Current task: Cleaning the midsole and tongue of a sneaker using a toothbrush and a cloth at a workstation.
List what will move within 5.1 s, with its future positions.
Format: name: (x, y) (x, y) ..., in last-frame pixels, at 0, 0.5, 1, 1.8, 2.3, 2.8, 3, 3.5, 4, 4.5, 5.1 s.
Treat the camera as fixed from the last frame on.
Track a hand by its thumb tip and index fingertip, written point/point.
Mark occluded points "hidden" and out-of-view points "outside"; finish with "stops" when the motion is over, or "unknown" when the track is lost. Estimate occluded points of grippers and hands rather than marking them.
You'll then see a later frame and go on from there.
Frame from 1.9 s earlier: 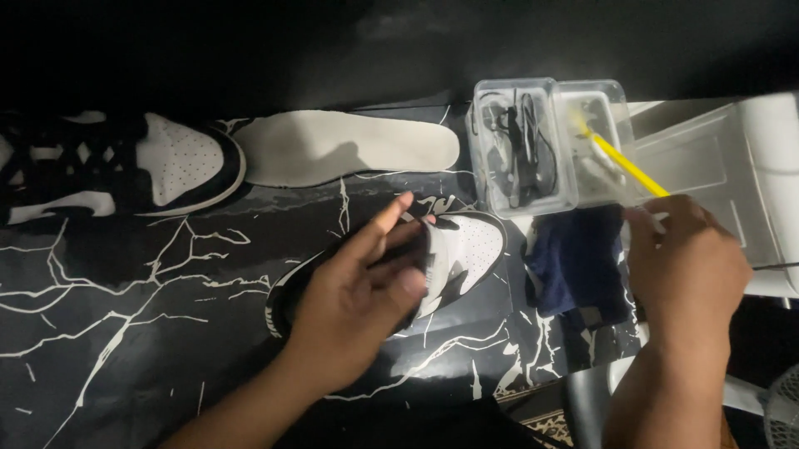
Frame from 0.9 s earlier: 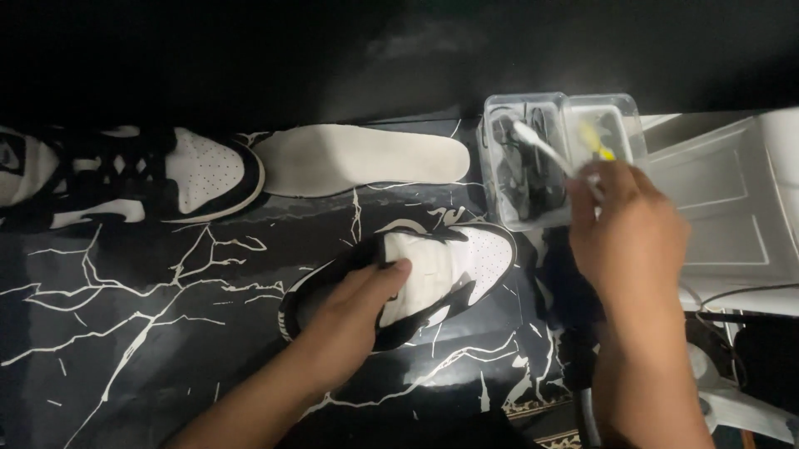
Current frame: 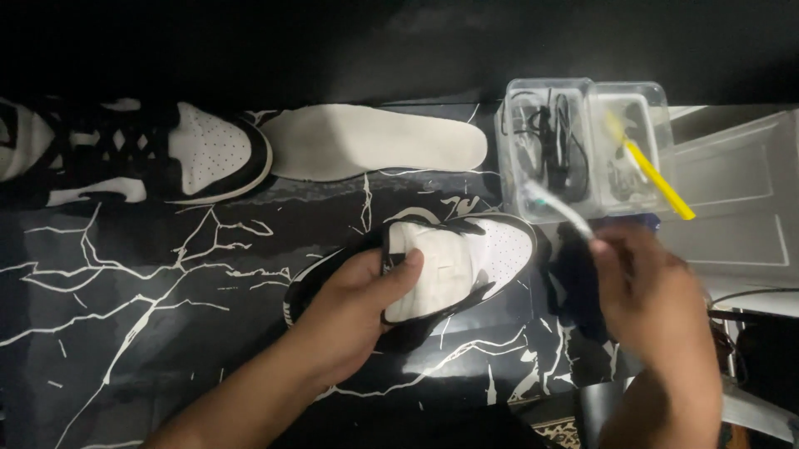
white toothbrush: (578, 222) (466, 305) (456, 303) (466, 308) (456, 325) (502, 297) (507, 301) (501, 267) (453, 294) (455, 293) (444, 303)
left hand: (419, 255)/(449, 253) (406, 241)/(431, 262) (422, 267)/(440, 287) (394, 227)/(430, 237) (393, 228)/(431, 240) (394, 231)/(433, 239) (398, 230)/(425, 238) (397, 230)/(438, 235) (397, 230)/(435, 246) (397, 231)/(427, 242) (404, 233)/(438, 269)
right hand: (599, 249)/(603, 243) (487, 323)/(470, 329) (488, 321)/(479, 306) (485, 328)/(476, 330) (479, 340)/(468, 339) (516, 315)/(512, 330) (523, 309)/(520, 309) (520, 271)/(515, 273) (481, 286)/(492, 286) (504, 277)/(497, 286) (462, 304)/(459, 309)

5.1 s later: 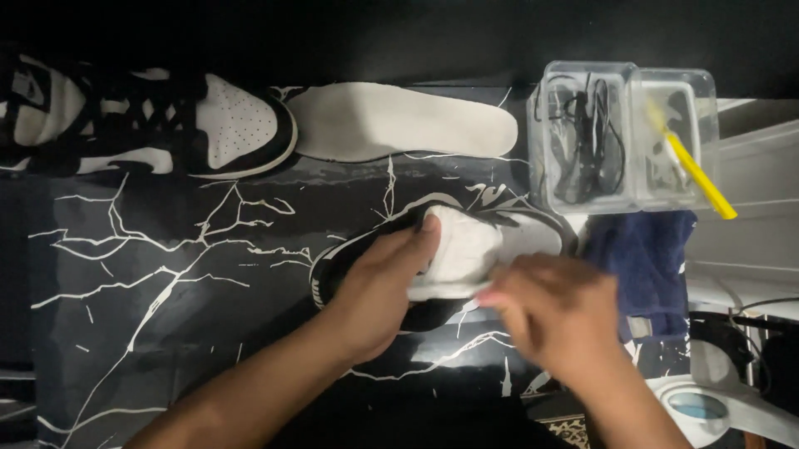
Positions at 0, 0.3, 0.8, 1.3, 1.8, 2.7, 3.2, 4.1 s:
white toothbrush: (467, 291) (486, 269) (478, 273) (478, 278) (493, 276) (500, 274) (494, 283) (500, 255)
left hand: (430, 217)/(463, 255) (426, 214)/(454, 228) (428, 225)/(467, 246) (423, 219)/(458, 256) (424, 213)/(464, 241) (425, 214)/(465, 251) (425, 214)/(474, 236) (425, 214)/(463, 240)
right hand: (487, 293)/(482, 297) (514, 277)/(506, 273) (501, 279)/(498, 290) (498, 292)/(492, 296) (515, 295)/(505, 296) (513, 296)/(509, 315) (510, 300)/(506, 308) (505, 281)/(507, 288)

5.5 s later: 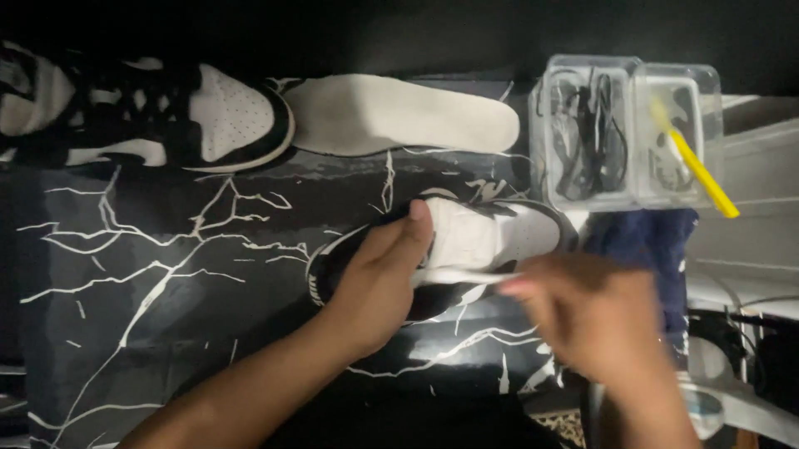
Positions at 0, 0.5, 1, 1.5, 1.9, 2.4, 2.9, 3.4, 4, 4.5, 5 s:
white toothbrush: (483, 278) (535, 269) (483, 279) (485, 266) (504, 221) (508, 239) (484, 257) (492, 250) (523, 267) (570, 262) (695, 185)
unlaced black and white sneaker: (439, 256) (445, 258) (445, 258) (437, 259) (435, 253) (438, 258) (441, 260) (441, 258) (445, 257) (438, 260) (453, 269)
left hand: (420, 202)/(452, 248) (425, 205)/(456, 249) (422, 204)/(448, 237) (421, 204)/(461, 233) (428, 212)/(451, 259) (434, 224)/(440, 254) (442, 226)/(481, 211) (442, 225)/(483, 198) (440, 211)/(480, 191) (434, 211)/(483, 203) (466, 236)/(486, 227)
right hand: (521, 280)/(520, 282) (547, 276)/(543, 276) (510, 284)/(510, 281) (514, 265)/(506, 272) (518, 244)/(522, 263) (518, 257)/(511, 269) (507, 267)/(499, 273) (507, 268)/(503, 281) (532, 275)/(531, 277) (597, 269)/(588, 272) (706, 198)/(715, 177)

